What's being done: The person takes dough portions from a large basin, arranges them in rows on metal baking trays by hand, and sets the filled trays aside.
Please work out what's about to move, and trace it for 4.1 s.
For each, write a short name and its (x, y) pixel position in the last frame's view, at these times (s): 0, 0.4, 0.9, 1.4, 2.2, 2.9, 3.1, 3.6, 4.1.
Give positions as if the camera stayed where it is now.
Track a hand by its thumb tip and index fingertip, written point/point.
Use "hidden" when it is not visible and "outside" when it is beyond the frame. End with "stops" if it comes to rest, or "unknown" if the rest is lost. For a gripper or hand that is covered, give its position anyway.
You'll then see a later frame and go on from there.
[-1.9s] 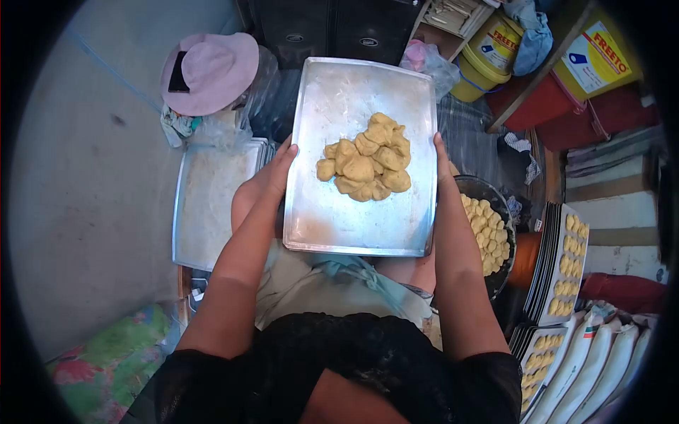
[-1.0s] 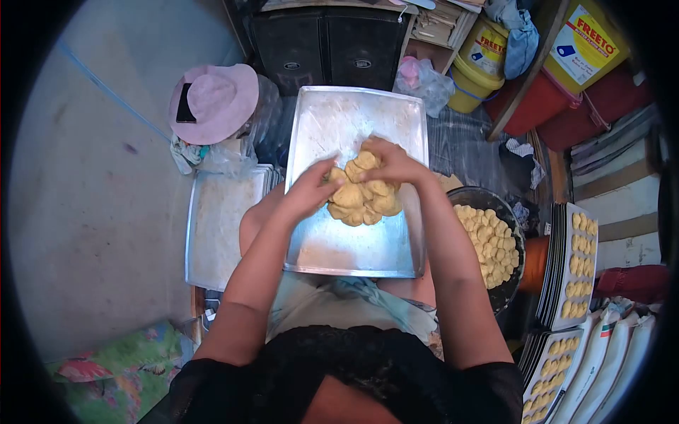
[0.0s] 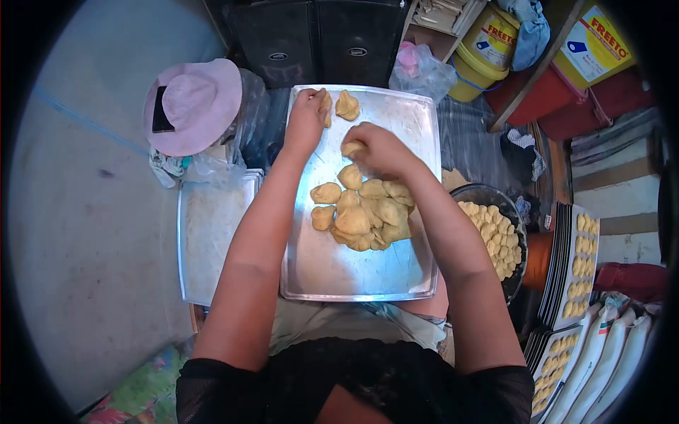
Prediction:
dough portion: (324, 108) (322, 95) (323, 105) (323, 105) (323, 105) hidden hidden hidden hidden
dough portion: (353, 148) (367, 114) (383, 110) stops
left hand: (327, 108)/(324, 90) (347, 115)/(351, 102) (384, 113)/(386, 99) (343, 194)/(340, 181) (319, 150)/(312, 132) (386, 158)/(387, 144) (369, 186)/(368, 169) (328, 194)/(322, 182) (324, 190)/(318, 173)
right hand: (352, 156)/(349, 139) (356, 127)/(363, 113) (406, 127)/(405, 109) (389, 192)/(387, 181) (385, 149)/(395, 139) (403, 151)/(409, 144) (407, 190)/(403, 180) (414, 175)/(417, 160) (362, 246)/(356, 225)

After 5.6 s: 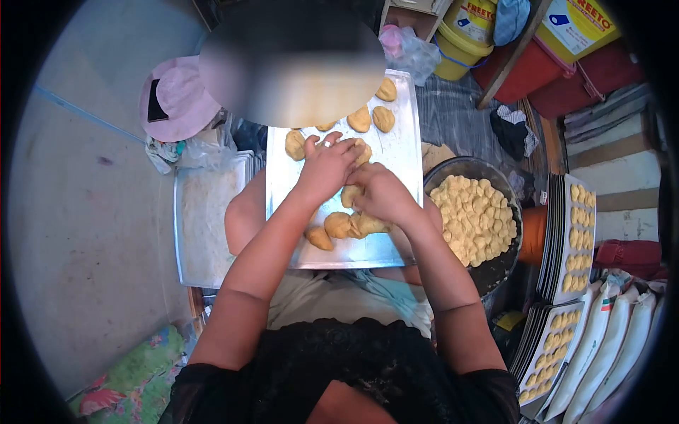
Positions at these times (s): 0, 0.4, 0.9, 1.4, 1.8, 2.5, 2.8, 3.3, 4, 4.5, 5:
dough portion: (351, 195) (388, 153) stops
dough portion: hidden hidden (309, 212) (290, 188) stops
dough portion: hidden hidden hidden (318, 221) (324, 201) stops
dough portion: hidden hidden hidden hidden (339, 225) (359, 186) (359, 188) stops
dough portion: hidden hidden hidden hidden hidden (393, 206) (392, 189) (394, 190) (394, 190) (394, 190) (387, 195)
dough portion: hidden hidden hidden hidden hidden hidden hidden (326, 238) (309, 234) (295, 232) (300, 234)
dough portion: hidden hidden hidden hidden hidden hidden hidden (379, 222) (361, 229) (364, 229) (366, 234)
dough portion: hidden hidden hidden hidden hidden hidden hidden (384, 268) (390, 244) (394, 228) (390, 231)
left hand: (352, 165)/(360, 147) (357, 170)/(359, 150) (312, 217)/(309, 197) (291, 199)/(287, 184) (323, 213)/(320, 197) (362, 210)/(363, 186) (369, 230)/(378, 205) (323, 253)/(320, 237) (325, 219)/(327, 201) (354, 250)/(355, 227) (365, 254)/(371, 233)
right hand: (356, 197)/(351, 184) (378, 156)/(395, 146) (385, 167)/(387, 147) (326, 232)/(326, 215) (339, 234)/(344, 213) (399, 209)/(399, 191) (398, 198)/(400, 184) (380, 237)/(388, 216) (363, 252)/(368, 240) (385, 233)/(397, 222) (382, 207)/(388, 187)

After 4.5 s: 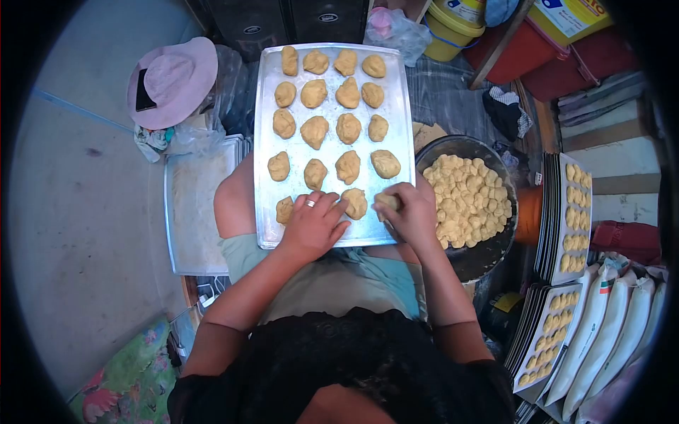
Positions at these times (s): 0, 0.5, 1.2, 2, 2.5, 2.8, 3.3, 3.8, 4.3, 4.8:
metal baking tray: (333, 143) (333, 143) (333, 143) (333, 143) (333, 143) (333, 143) (333, 142) (325, 155) (334, 142) (334, 141)
left hand: (345, 226)/(345, 202) (357, 230)/(362, 208) (318, 186)/(314, 168) (290, 181)/(280, 166) (288, 132)/(281, 114) (295, 134)/(288, 116) (240, 160)/(236, 150) (245, 252)/(242, 231) (277, 256)/(250, 227) (277, 250)/(255, 225)
right hand: (377, 208)/(388, 196) (373, 180)/(379, 160) (352, 184)/(346, 155) (319, 201)/(312, 174) (316, 142)/(316, 123) (324, 143)/(316, 123) (416, 147)/(419, 139) (322, 265)/(328, 254) (332, 241)/(337, 231) (315, 246)/(317, 235)

